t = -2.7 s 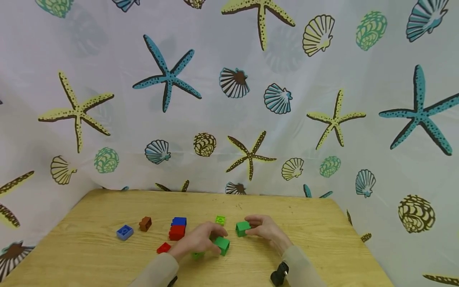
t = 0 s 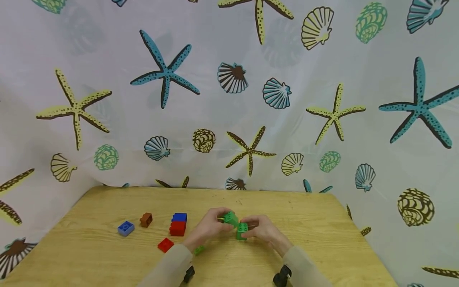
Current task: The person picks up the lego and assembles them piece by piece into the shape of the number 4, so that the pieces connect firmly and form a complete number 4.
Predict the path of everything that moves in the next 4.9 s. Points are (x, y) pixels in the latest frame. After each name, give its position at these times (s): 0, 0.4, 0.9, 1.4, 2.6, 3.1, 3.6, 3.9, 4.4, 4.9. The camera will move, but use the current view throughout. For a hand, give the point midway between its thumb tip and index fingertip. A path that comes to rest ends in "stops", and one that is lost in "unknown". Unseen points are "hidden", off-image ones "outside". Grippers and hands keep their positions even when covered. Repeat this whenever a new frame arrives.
green lego brick: (231, 219) (235, 220) (239, 222) stops
left hand: (222, 212) (226, 213) (230, 215) (232, 216) (231, 215) (227, 213) (219, 216) (211, 216) (206, 218) (203, 223)
right hand: (227, 219) (227, 220) (226, 221) (227, 221) (229, 211) stops

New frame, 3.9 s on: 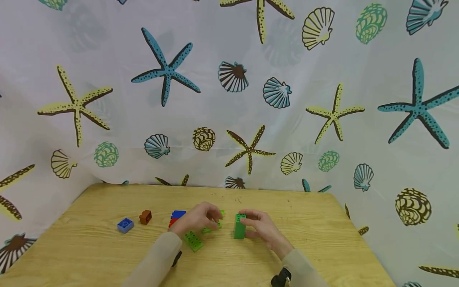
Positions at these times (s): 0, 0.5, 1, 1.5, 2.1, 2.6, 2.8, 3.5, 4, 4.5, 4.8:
long lime green lego plate: (211, 227) (211, 227) (213, 227) (214, 228) (221, 217) (227, 212) (230, 213) (235, 215) stops
left hand: (210, 214) (206, 216) (202, 221) (204, 221) (213, 209) (220, 204) (224, 205) (227, 208) stops

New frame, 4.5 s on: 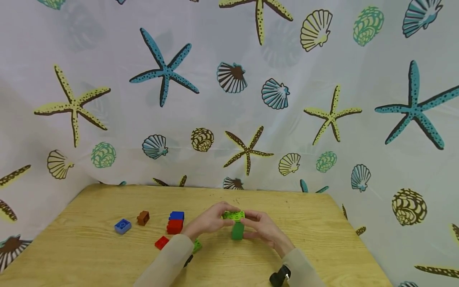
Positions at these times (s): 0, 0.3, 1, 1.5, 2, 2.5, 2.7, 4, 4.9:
long lime green lego plate: (196, 246) (196, 246) (196, 246) (196, 246) (196, 246) (196, 246) (196, 246) (201, 234) (213, 217)
left hand: (225, 209) (226, 209) (226, 209) (225, 209) (215, 210) (200, 219) (195, 226) (196, 227) (209, 209)

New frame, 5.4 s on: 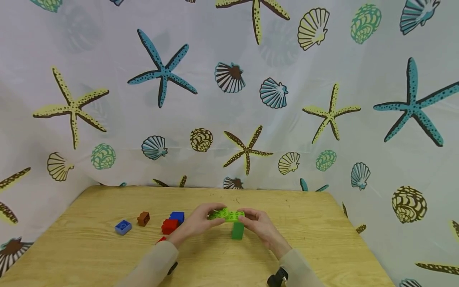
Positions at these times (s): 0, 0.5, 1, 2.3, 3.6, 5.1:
left hand: (216, 205) (220, 205) (221, 206) (221, 205) (208, 202) (170, 225)

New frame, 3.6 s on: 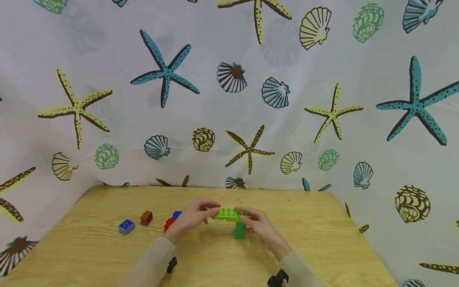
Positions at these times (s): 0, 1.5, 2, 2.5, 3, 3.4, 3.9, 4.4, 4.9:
small flat red lego plate: (164, 240) (164, 240) (167, 243) (167, 244) (174, 242) (187, 233) (192, 226) (197, 219) (210, 224)
left hand: (210, 201) (172, 224) (166, 230) (162, 237) (170, 236) (184, 226) (190, 219) (194, 213) (205, 214)

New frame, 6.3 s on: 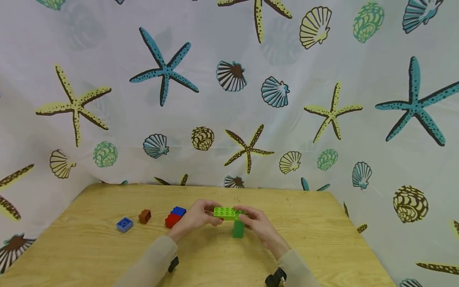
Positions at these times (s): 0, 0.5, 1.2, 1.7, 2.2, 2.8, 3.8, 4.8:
left hand: (213, 207) (213, 206) (213, 205) (213, 204) (206, 197) (209, 205) (204, 203) (203, 191)

